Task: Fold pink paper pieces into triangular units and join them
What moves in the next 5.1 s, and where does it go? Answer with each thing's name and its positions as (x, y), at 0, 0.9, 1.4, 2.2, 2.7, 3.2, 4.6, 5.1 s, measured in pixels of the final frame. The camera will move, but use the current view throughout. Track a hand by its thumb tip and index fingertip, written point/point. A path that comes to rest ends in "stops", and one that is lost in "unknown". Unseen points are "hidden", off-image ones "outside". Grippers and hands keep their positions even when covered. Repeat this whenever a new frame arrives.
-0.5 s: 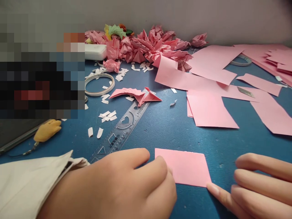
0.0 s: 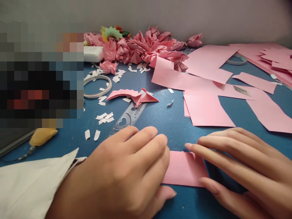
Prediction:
small folded pink paper sheet: (181, 168) (185, 183) (189, 185) (186, 184) stops
right hand: (202, 167)/(187, 156) (202, 171)/(226, 189) (220, 168)/(200, 169) (211, 177)/(189, 178) (206, 176)/(192, 178) (200, 177)/(177, 155) unknown

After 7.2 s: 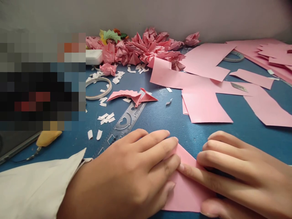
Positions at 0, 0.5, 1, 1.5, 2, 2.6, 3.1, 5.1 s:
left hand: (183, 169)/(178, 163) (183, 172)/(176, 164) (193, 175)/(164, 183) (187, 172)/(170, 184) (184, 174)/(165, 178) (177, 167)/(174, 166) (173, 173)/(181, 160) (182, 178)/(185, 167)

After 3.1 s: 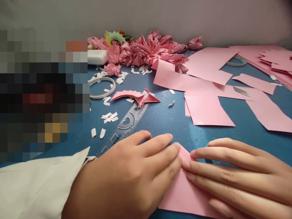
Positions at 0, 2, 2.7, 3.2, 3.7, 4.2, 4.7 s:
small folded pink paper sheet: (183, 181) (183, 177) (183, 177) (183, 170) (186, 179) (189, 181) (187, 180)
left hand: (176, 173)/(183, 161) (187, 177)/(187, 167) (213, 214)/(162, 188) outside/(190, 179) (214, 212)/(177, 170) (196, 187)/(185, 171) unknown
right hand: (208, 189)/(182, 177) (201, 181)/(184, 176) (217, 191)/(199, 183) (214, 178)/(198, 186) (214, 204)/(195, 192) (217, 201)/(187, 179) (227, 208)/(193, 186)

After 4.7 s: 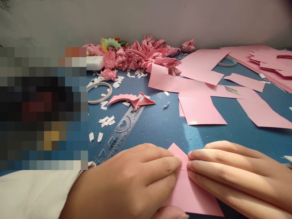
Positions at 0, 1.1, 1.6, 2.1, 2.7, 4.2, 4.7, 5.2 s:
small folded pink paper sheet: (183, 180) (186, 179) (181, 179) (179, 179) (181, 180) (180, 174) (181, 178) (185, 179)

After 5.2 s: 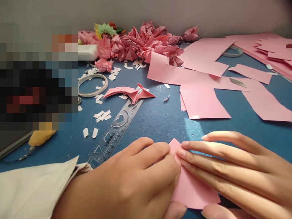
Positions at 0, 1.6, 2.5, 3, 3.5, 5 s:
small folded pink paper sheet: (183, 176) (183, 179) (184, 175) (178, 168) (177, 164) (176, 166)
right hand: (206, 199)/(179, 171) (214, 207)/(180, 163) (201, 198)/(181, 174) (199, 213)/(181, 177) (206, 171)/(178, 168) unknown

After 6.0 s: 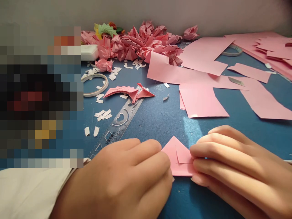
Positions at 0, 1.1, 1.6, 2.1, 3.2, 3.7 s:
left hand: (172, 174)/(154, 191) (159, 153)/(152, 171) (160, 172)/(154, 190) (167, 175)/(164, 177) (173, 177)/(171, 177) (162, 177)/(173, 180)
right hand: (200, 164)/(201, 180) (196, 156)/(204, 169) (220, 176)/(197, 184) (226, 175)/(200, 179) (200, 153)/(198, 162) (211, 156)/(191, 166)

